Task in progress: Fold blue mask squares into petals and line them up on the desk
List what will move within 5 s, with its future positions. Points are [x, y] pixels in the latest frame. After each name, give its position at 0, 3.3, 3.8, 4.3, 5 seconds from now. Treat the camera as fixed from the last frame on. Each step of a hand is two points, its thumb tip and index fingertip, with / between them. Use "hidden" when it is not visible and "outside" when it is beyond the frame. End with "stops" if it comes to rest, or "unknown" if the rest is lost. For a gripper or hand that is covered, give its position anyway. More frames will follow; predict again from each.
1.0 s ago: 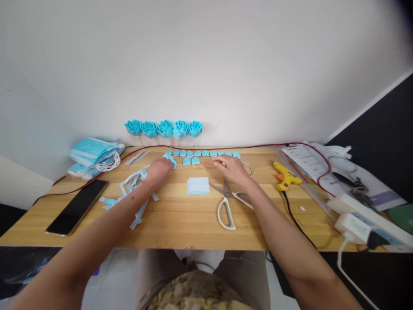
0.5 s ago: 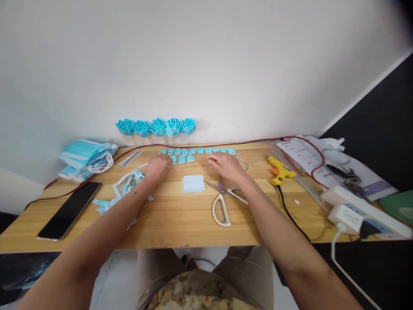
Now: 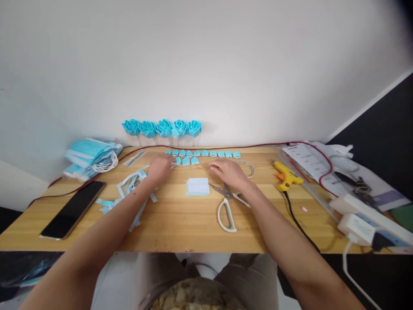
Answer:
right hand: [212, 167]/[209, 168] [210, 172]/[212, 177] [211, 172]/[213, 178] [224, 171]/[223, 169] [219, 185]/[210, 175]

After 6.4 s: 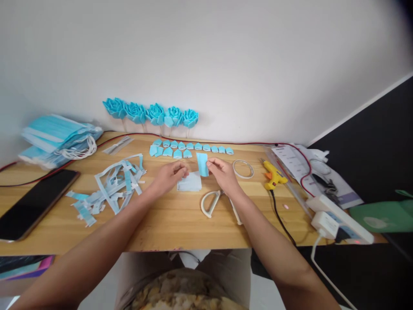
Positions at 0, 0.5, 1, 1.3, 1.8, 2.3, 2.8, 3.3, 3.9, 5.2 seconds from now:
blue and white mask square: [202, 164] [204, 158] [189, 167] [191, 172] [192, 175] [194, 175] [192, 173] [201, 166] [187, 164] [188, 164]
left hand: [187, 169]/[188, 175] [191, 166]/[195, 171] [190, 164]/[196, 171] [192, 171]/[195, 168] [196, 175]/[199, 172] [194, 172]/[189, 180] [191, 168]/[187, 175] [186, 161]/[188, 163] [184, 162]/[181, 170] [183, 161]/[181, 170]
right hand: [207, 163]/[205, 166] [213, 160]/[209, 161] [199, 175]/[193, 174] [205, 166]/[202, 154] [203, 168]/[202, 156] [205, 164]/[201, 158] [204, 166]/[210, 176] [208, 162]/[208, 168] [229, 158]/[222, 155] [241, 176]/[240, 174]

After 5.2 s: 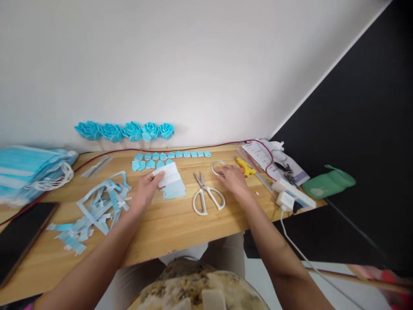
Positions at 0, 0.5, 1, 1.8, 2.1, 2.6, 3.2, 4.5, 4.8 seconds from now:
blue and white mask square: [168, 175] [172, 180] [171, 179] [174, 178] [172, 178] [172, 178] [173, 179] [176, 176] [177, 173]
thin white tape roll: [219, 169] [201, 151] [201, 157] [206, 171] stops
left hand: [165, 172]/[164, 180] [170, 176]/[168, 185] [170, 175]/[166, 186] [171, 176]/[170, 185] [173, 177]/[171, 183] [174, 179]/[173, 187] [177, 182]/[174, 186] [174, 181]/[175, 171] [171, 178]/[171, 166]
right hand: [219, 175]/[218, 173] [212, 152]/[210, 152] [208, 160]/[204, 153] [181, 174]/[185, 179] [184, 174]/[180, 170] [185, 179]/[181, 180] [183, 180]/[184, 180] [184, 178]/[181, 166] [185, 178]/[181, 166]

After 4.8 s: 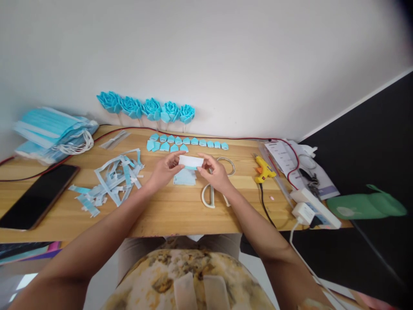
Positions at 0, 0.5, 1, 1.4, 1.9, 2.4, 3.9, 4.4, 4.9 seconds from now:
blue and white mask square: [191, 161] [185, 169] [187, 166] stops
thin white tape roll: [225, 165] [225, 165] [230, 167] [216, 166] [205, 170] [206, 166] [203, 173] [205, 170] [202, 175]
left hand: [185, 165]/[187, 153] [176, 171]/[182, 155] [185, 162]/[189, 154] [204, 168]/[208, 167] [197, 172]/[197, 179] [193, 169]/[194, 179] [197, 173]/[196, 183] [195, 173]/[193, 184] [198, 178]/[197, 185]
right hand: [199, 168]/[197, 155] [221, 158]/[217, 146] [232, 176]/[231, 176] [225, 171]/[222, 171] [215, 164]/[209, 165] [222, 162]/[212, 169] [212, 170]/[206, 173] [218, 168]/[208, 174] [205, 176]/[199, 177]

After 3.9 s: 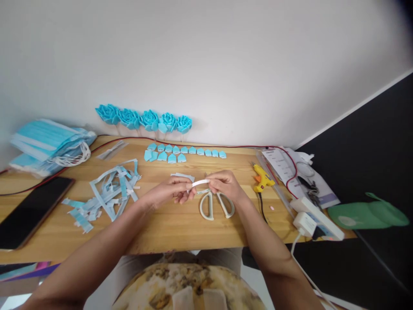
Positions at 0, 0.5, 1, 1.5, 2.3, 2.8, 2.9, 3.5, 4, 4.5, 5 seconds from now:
thin white tape roll: [200, 185] [201, 183] [199, 188] [199, 187] [198, 175] [198, 174] [196, 173] [195, 168] [196, 172] [202, 177] [204, 179]
white-handled scissors: [213, 195] [213, 195] [213, 195] [213, 195] [213, 195] [211, 191] [211, 190] [218, 191] [212, 217] [209, 204] [207, 200]
left hand: [194, 185]/[193, 195] [191, 185]/[191, 196] [195, 189]/[194, 197] [192, 188]/[188, 196] [189, 175]/[190, 189] [188, 175]/[193, 187] [187, 173]/[193, 185] [181, 171]/[193, 183] [185, 173]/[197, 182] [192, 183]/[202, 190] [198, 194]/[201, 195]
right hand: [209, 181]/[203, 184] [215, 179]/[205, 185] [203, 187]/[197, 187] [205, 182]/[201, 183] [215, 177]/[210, 175] [209, 209]/[214, 190] [210, 208]/[215, 190] [222, 206]/[220, 188] [235, 248]/[205, 216] [230, 221]/[201, 205] [221, 209]/[199, 201]

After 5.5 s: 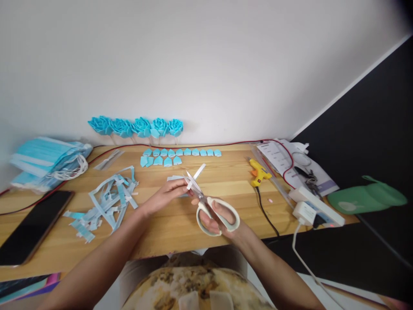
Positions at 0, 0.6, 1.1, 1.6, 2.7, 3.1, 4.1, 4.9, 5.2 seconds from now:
white-handled scissors: [203, 197] [193, 219] [206, 212] [200, 203] [202, 197] [191, 216] [204, 205] stops
left hand: [190, 188]/[195, 193] [188, 180]/[186, 191] [183, 178]/[187, 191] [189, 186]/[190, 196] [190, 188]/[191, 195] [190, 183]/[187, 193] [188, 186]/[187, 199] [188, 187]/[192, 194] [191, 185]/[189, 195]
right hand: [214, 201]/[193, 205] [193, 238]/[183, 219] [216, 222]/[195, 215] [209, 213]/[190, 209] [211, 202]/[191, 201] [195, 232]/[181, 220] [213, 215]/[193, 211] [217, 206]/[197, 210] [213, 210]/[195, 211]

